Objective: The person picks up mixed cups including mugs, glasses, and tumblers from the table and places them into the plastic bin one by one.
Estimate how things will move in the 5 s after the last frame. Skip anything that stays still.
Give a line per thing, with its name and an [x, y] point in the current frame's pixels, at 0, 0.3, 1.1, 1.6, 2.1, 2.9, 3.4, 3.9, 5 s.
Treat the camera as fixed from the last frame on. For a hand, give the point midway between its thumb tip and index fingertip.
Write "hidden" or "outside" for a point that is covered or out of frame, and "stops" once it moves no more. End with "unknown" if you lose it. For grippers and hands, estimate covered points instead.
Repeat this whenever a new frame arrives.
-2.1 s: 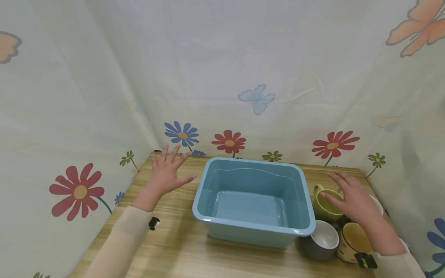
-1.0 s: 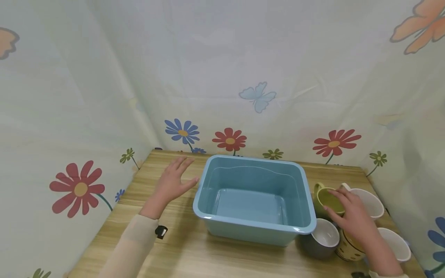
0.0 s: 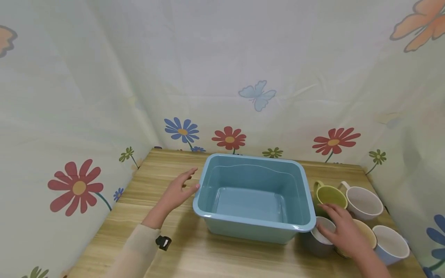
dark gray mug with white interior: [319, 236] [319, 236] [319, 236] [317, 237] [317, 237] [316, 237] [316, 237] [317, 235] [325, 228]
right hand: [310, 214] [307, 217] [306, 227] [309, 230] [312, 231] [311, 229] [310, 230] [310, 227] [316, 220]

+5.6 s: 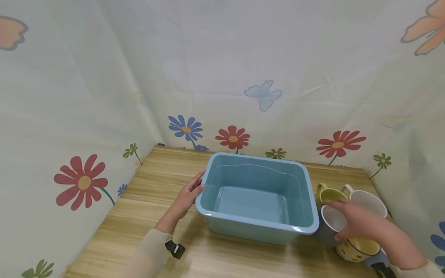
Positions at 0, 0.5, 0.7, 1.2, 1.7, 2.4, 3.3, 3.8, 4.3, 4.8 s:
dark gray mug with white interior: [330, 225] [333, 222] [335, 220] [341, 215] [349, 207] [356, 201] [354, 192] [346, 185] [337, 179] [330, 176]
right hand: [323, 218] [325, 215] [326, 213] [335, 207] [344, 200] [352, 193] [351, 184] [343, 178] [333, 173] [322, 171]

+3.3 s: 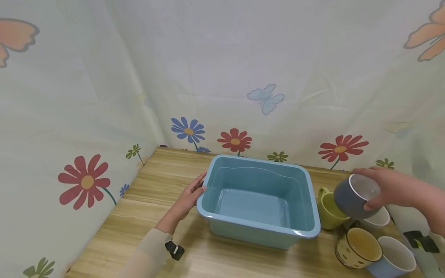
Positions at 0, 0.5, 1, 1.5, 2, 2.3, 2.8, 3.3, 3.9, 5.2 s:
dark gray mug with white interior: [356, 196] [348, 189] [339, 183] [332, 180] [321, 178] [314, 177] [302, 177] [291, 178] [277, 179] [258, 182]
right hand: [353, 189] [346, 182] [335, 177] [324, 174] [314, 173] [307, 172] [295, 173] [283, 174] [269, 175] [252, 177]

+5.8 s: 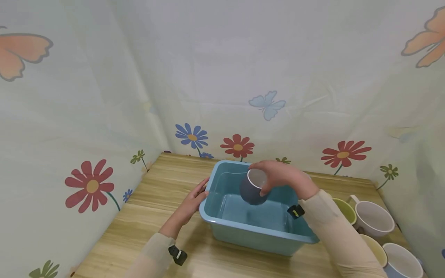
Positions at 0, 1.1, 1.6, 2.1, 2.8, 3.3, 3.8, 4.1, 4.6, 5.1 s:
dark gray mug with white interior: [255, 187] [241, 192] [239, 196] [236, 197] [232, 200] [231, 200] [228, 201] [228, 202] stops
right hand: [249, 181] [236, 186] [232, 189] [229, 191] [225, 193] [223, 194] [221, 195] [221, 196] stops

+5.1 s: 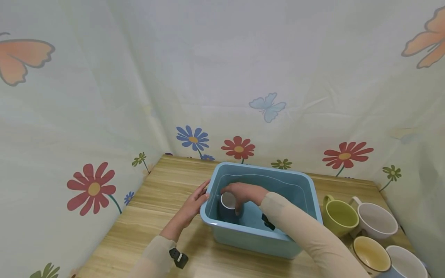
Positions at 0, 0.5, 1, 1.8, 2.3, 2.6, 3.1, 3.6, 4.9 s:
right hand: [221, 201] [221, 202] [220, 202] [221, 193] [227, 186] [230, 181] [235, 173] [245, 171] [277, 179]

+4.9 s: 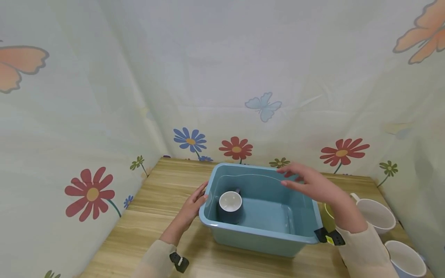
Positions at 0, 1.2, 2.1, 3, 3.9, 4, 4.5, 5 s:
right hand: [273, 178] [299, 195] [310, 210] [338, 227] [349, 238] stops

